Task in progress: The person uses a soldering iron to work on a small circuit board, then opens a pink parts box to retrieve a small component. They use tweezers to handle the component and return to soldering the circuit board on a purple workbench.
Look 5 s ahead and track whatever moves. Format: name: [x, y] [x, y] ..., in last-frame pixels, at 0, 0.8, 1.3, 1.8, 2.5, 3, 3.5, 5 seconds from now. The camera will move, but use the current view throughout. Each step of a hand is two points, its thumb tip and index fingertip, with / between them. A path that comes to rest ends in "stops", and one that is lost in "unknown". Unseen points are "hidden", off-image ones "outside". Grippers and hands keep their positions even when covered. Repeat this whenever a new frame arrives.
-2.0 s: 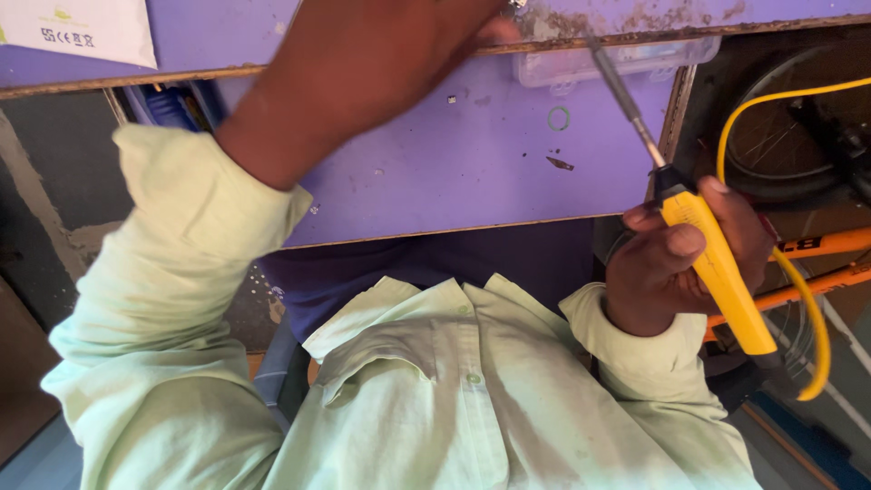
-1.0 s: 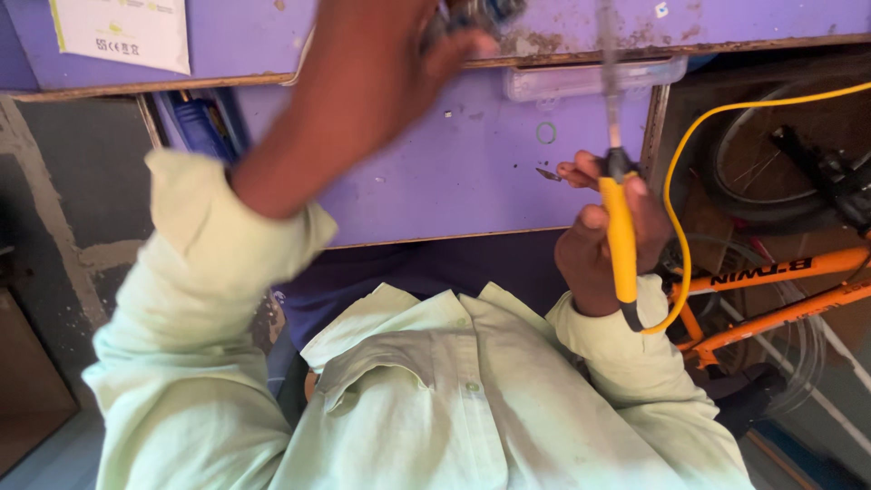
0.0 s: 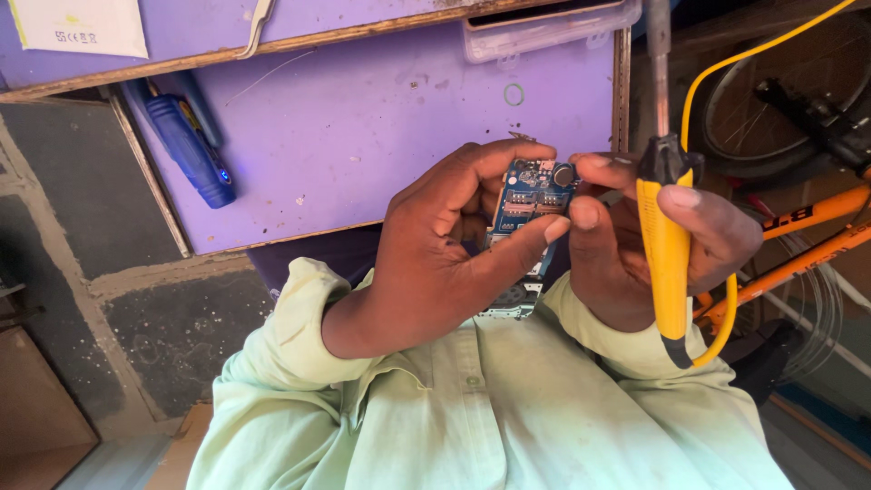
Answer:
yellow soldering iron: [663, 218] [657, 202] [648, 197] [651, 218] [668, 221] [657, 221] [658, 218] [632, 234]
small blue circuit board: [527, 229] [526, 225] [528, 214] [553, 202] [539, 218] [526, 217] [523, 218] [509, 223]
left hand: [555, 230]/[542, 163] [554, 222]/[546, 157] [552, 202]/[545, 153] [549, 204]/[545, 174] [553, 212]/[540, 185] [548, 226]/[529, 177] [546, 234]/[529, 182] [517, 217]/[508, 189]
right hand: [589, 205]/[684, 198] [583, 183]/[672, 177] [568, 192]/[667, 176] [566, 200]/[666, 197] [586, 193]/[696, 193] [583, 198]/[682, 197] [590, 194]/[683, 188] [546, 205]/[651, 196]

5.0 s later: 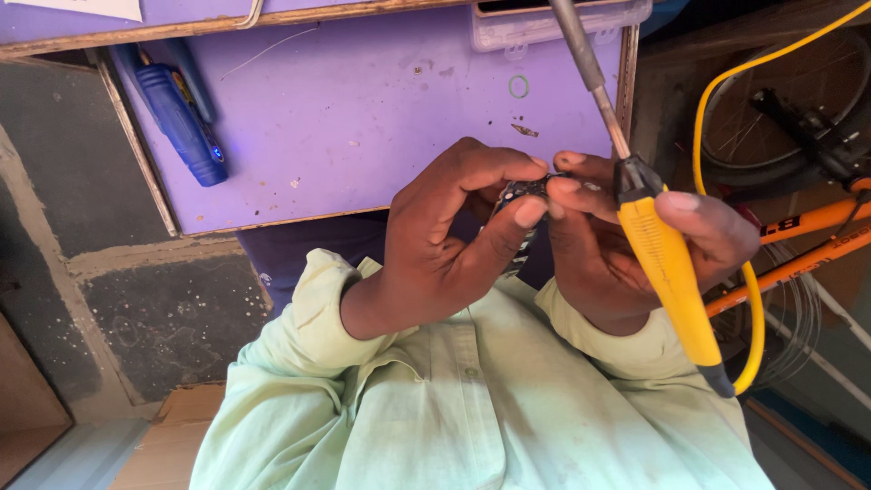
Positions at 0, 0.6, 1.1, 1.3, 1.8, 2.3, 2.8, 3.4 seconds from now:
yellow soldering iron: [648, 229] [633, 188] [631, 191] [623, 186] [599, 172] [579, 156] [575, 153] [542, 171]
small blue circuit board: [523, 211] [509, 220] [507, 220] [504, 217] [449, 185] [410, 2] outside outside
left hand: [532, 205]/[524, 175] [511, 188]/[506, 162] [512, 189]/[504, 164] [510, 186]/[500, 160] [451, 140]/[433, 112] outside outside [467, 156]/[483, 143]
right hand: [559, 196]/[671, 190] [541, 175]/[654, 157] [541, 178]/[652, 160] [539, 174]/[641, 156] [520, 159]/[606, 144] [518, 134]/[585, 134] [518, 134]/[584, 136] [493, 159]/[539, 148]

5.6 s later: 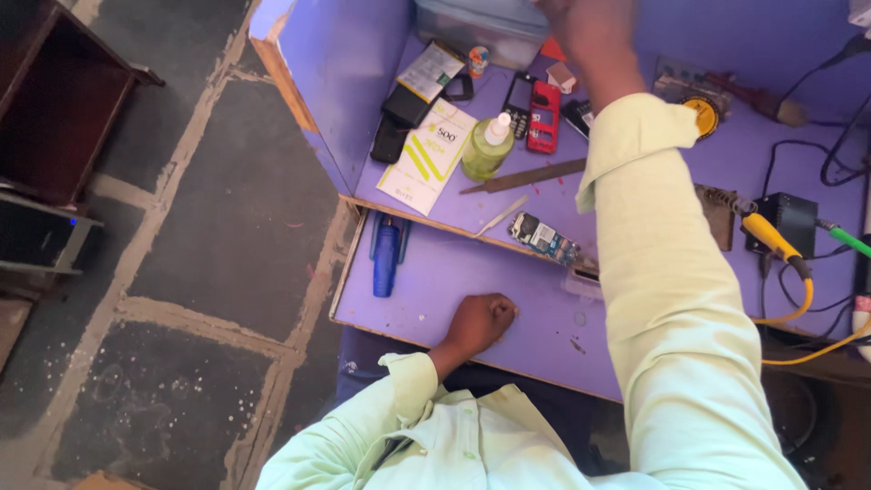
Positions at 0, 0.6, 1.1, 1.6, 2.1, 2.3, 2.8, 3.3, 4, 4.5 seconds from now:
pink box lid: hidden hidden [576, 296] [557, 357] [562, 353] [588, 381] [700, 427] [515, 301] hidden hidden
clear plastic parts box: [490, 11] [542, 24] [580, 312] [562, 365] [563, 359] [557, 351] [514, 334] [543, 349] [568, 344] [565, 336]
left hand: [516, 310]/[515, 313] [512, 310]/[512, 314] [504, 357]/[472, 277] [517, 404]/[489, 313] [513, 389]/[492, 304] [510, 392]/[490, 306] [470, 381]/[430, 304] [492, 385]/[465, 309] [512, 368]/[497, 311] [521, 359]/[517, 332]
right hand: outside [595, 8]/[606, 9] [642, 350]/[660, 325] [593, 404]/[613, 369] [596, 344]/[627, 316] [660, 363]/[674, 346] [788, 469]/[798, 479] [620, 393]/[623, 389] [624, 361]/[636, 361] [566, 326]/[566, 312]

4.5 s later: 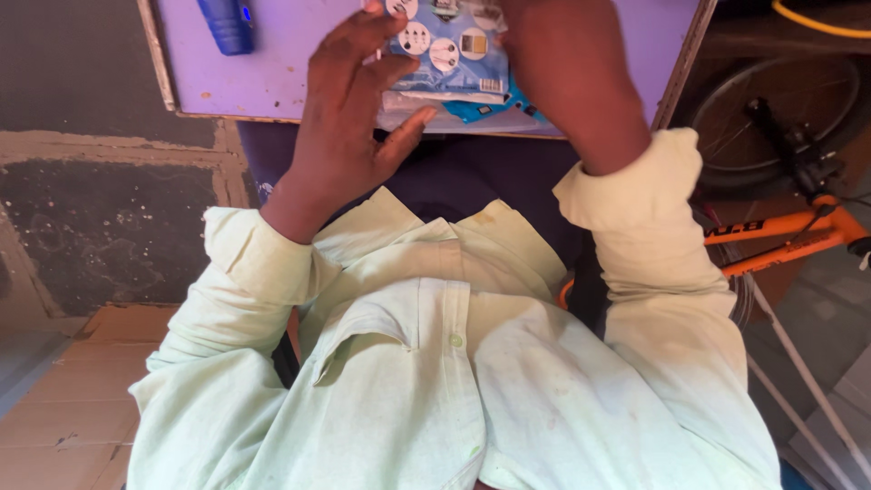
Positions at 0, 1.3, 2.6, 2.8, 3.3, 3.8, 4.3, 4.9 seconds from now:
clear plastic strip of components: hidden [551, 91] [539, 147] [513, 121] [521, 112] [518, 115] [523, 118] [515, 121]
left hand: [428, 112]/[410, 64] [524, 126]/[519, 104] [517, 142]/[532, 122] [508, 135]/[532, 124] [506, 136]/[532, 134] [502, 148]/[530, 132] [509, 151]/[536, 126] [506, 144]/[535, 121]
right hand: [506, 37]/[505, 7] [564, 118]/[602, 106] [544, 153]/[604, 142] [532, 140]/[595, 143] [539, 140]/[597, 141] [538, 148]/[604, 146] [551, 162]/[615, 137] [556, 176]/[610, 145]

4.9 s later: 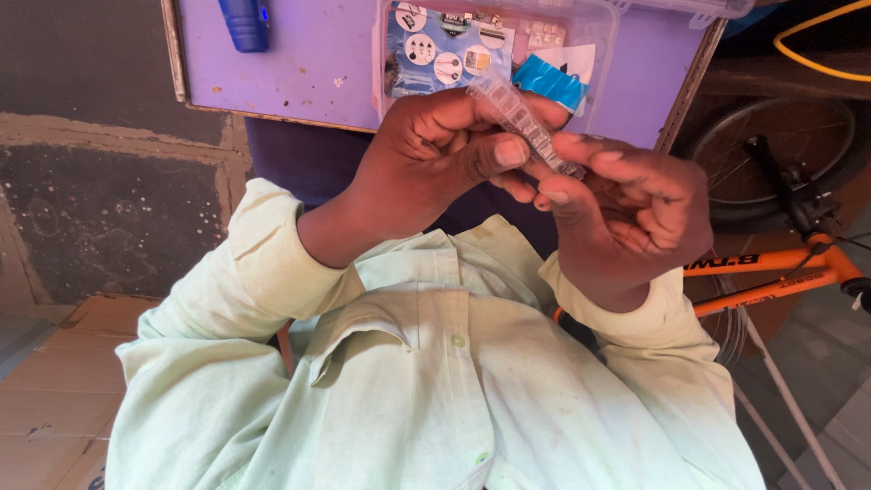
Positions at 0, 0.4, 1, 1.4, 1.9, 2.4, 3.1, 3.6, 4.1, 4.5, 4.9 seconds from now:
clear plastic strip of components: [524, 125] [520, 124] [460, 84] [495, 113] [490, 111] [495, 126] [501, 96] [491, 85] [487, 78] [483, 83] [480, 73]
left hand: [514, 146]/[543, 126] [512, 150]/[539, 128] [456, 100]/[465, 73] [487, 131]/[492, 102] [503, 127]/[492, 77] [496, 124]/[499, 78] [496, 113]/[494, 74] [473, 82]/[479, 55] [467, 72]/[472, 48] [480, 79]/[480, 54] [484, 79]/[480, 42]
right hand: [560, 181]/[614, 153] [563, 174]/[620, 152] [539, 140]/[574, 104] [503, 134]/[526, 110] [514, 114]/[522, 98] [500, 127]/[507, 115] [535, 83]/[531, 82] [533, 87]/[527, 88] [550, 91]/[543, 94] [505, 104]/[508, 95] [490, 90]/[505, 83]

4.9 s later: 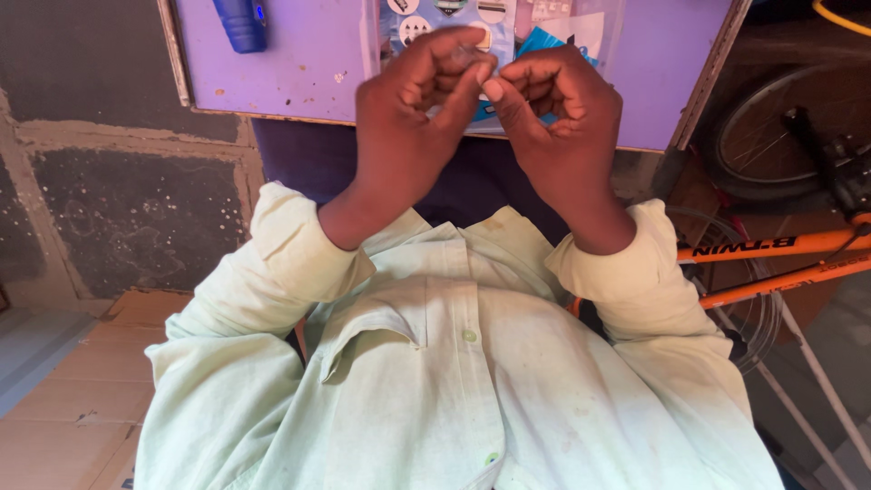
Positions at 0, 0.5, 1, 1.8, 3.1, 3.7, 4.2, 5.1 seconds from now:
clear plastic strip of components: [479, 65] [478, 59] [484, 60] [484, 37] outside stops
tiny metal component: hidden hidden hidden hidden hidden [585, 110] [609, 133] [589, 136]
left hand: [485, 71]/[480, 32] [470, 58]/[469, 29] [482, 78]/[478, 42] [481, 77]/[482, 39] [501, 88]/[499, 50] [568, 120]/[580, 87] [589, 136]/[605, 92] [555, 168]/[563, 116]
right hand: [492, 82]/[508, 73] [495, 77]/[499, 51] [490, 75]/[499, 45] [512, 69]/[492, 45] [587, 71]/[615, 58] [589, 114]/[604, 100] [613, 136]/[695, 122] [567, 117]/[608, 144]

